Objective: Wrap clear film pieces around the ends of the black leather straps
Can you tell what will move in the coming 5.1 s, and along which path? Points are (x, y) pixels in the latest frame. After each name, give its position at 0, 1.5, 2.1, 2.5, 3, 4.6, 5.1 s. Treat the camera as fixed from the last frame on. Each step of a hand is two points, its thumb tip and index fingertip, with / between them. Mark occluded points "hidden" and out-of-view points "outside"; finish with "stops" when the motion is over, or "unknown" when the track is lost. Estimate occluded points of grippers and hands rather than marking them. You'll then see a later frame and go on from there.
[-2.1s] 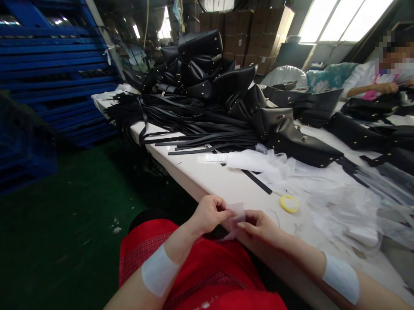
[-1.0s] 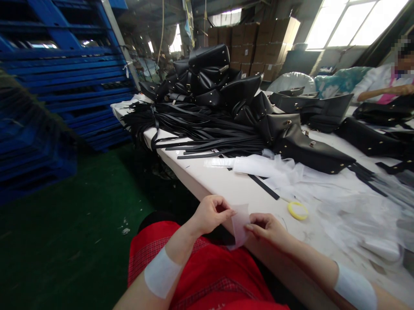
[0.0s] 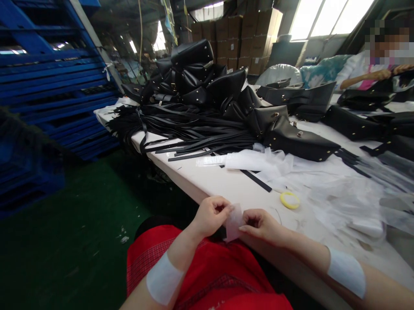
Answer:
clear film sleeve: hidden (265, 172) (259, 165) (255, 170) (189, 198) (180, 222) (164, 219)
left hand: (235, 208)/(233, 214) (262, 179)/(257, 178) (252, 162)/(250, 153) (245, 167)/(246, 154) (160, 181)/(155, 174) (180, 211)/(183, 212) (156, 208)/(166, 217)
right hand: (239, 229)/(248, 231) (240, 233)/(240, 235) (238, 234)/(235, 234) (236, 235)/(237, 234) (240, 233)/(235, 233) (193, 206)/(194, 205) (202, 146)/(203, 149)

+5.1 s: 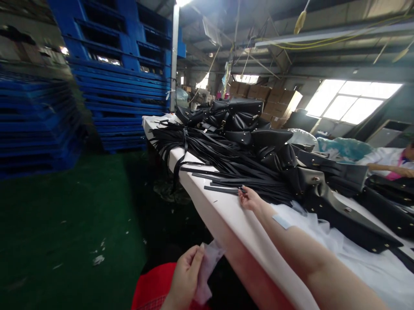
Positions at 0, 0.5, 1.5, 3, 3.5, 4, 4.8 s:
clear film sleeve: (208, 267) (198, 257) (251, 279) hidden hidden outside outside
pair of black leather straps: (236, 191) (234, 184) (270, 232) hidden hidden (350, 288) (331, 280)
left hand: (205, 248)/(206, 263) (199, 248)/(194, 264) (246, 284)/(248, 293) unknown
right hand: (242, 185)/(241, 187) (241, 176)/(241, 179) (271, 224)/(272, 231) outside outside unknown

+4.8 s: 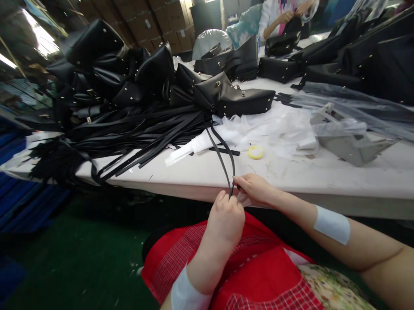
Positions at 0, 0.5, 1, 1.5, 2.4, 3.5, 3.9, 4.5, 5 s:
clear film sleeve: (242, 198) (241, 201) (236, 203) (230, 205) (225, 206) stops
pair of black leather straps: (227, 162) (226, 163) (225, 162) (219, 163) (214, 161) stops
small blue hand tool: (236, 186) (236, 187) (236, 188) (229, 193) (222, 191) stops
left hand: (236, 207)/(238, 212) (233, 207)/(235, 213) (234, 207)/(234, 213) (222, 209)/(224, 213) (215, 209)/(216, 213) stops
right hand: (231, 177)/(242, 194) (229, 177)/(239, 194) (228, 178)/(236, 193) (223, 182)/(231, 197) (215, 179)/(223, 196) stops

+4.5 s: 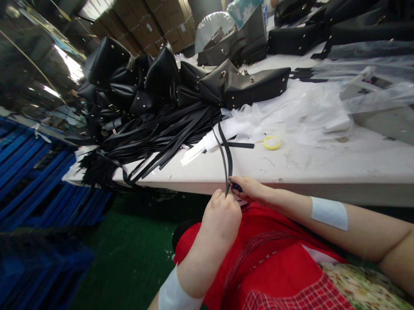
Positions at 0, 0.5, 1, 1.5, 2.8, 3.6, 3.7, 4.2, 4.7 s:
clear film sleeve: (243, 203) (240, 203) (237, 202) (235, 202) (202, 211) (206, 206) (207, 205) (209, 202) (217, 205)
pair of black leather straps: (226, 157) (226, 158) (223, 159) (222, 161) (207, 161) (206, 146) (206, 144) (204, 152) (209, 159)
small blue hand tool: (236, 187) (237, 187) (234, 188) (397, 64) hidden outside stops
left hand: (232, 206)/(233, 210) (231, 207)/(233, 209) (225, 207)/(232, 212) (232, 192)/(233, 195) (201, 209)/(205, 210) unknown
right hand: (229, 178)/(239, 193) (227, 177)/(238, 193) (230, 176)/(236, 193) (387, 72)/(388, 73) (196, 167)/(202, 171) unknown

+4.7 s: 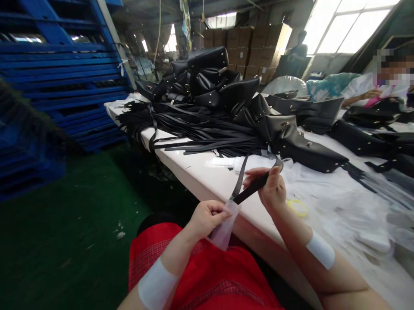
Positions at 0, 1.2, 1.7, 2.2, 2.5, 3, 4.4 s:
clear film sleeve: (224, 226) (225, 225) (229, 219) (232, 213) (231, 222) (208, 247) (234, 217)
pair of black leather straps: (249, 183) (243, 184) (245, 177) (255, 173) (254, 183) (237, 199) (248, 181)
left hand: (232, 213)/(230, 218) (237, 211)/(233, 206) unknown
right hand: (277, 167)/(248, 173) (237, 172)/(237, 176) (223, 180)/(218, 197) (250, 168)/(240, 186) (264, 157)/(256, 174) (243, 172)/(239, 187) (248, 167)/(241, 185)

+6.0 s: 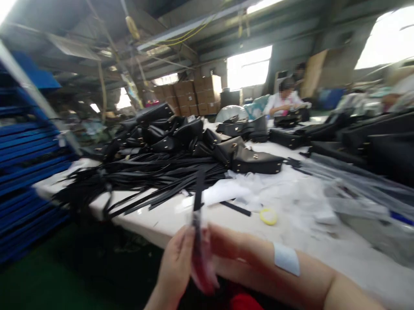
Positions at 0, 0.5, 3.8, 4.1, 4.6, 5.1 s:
clear film sleeve: (201, 254) (291, 201) hidden hidden hidden hidden
pair of black leather straps: (198, 228) (264, 186) hidden hidden hidden hidden
clear film sleeve: hidden hidden (197, 269) (197, 271) (192, 280) (196, 272)
right hand: (192, 228)/(189, 256) outside (193, 276)/(198, 278) (196, 273)/(200, 276) (197, 273)/(205, 285) (201, 263)/(205, 278)

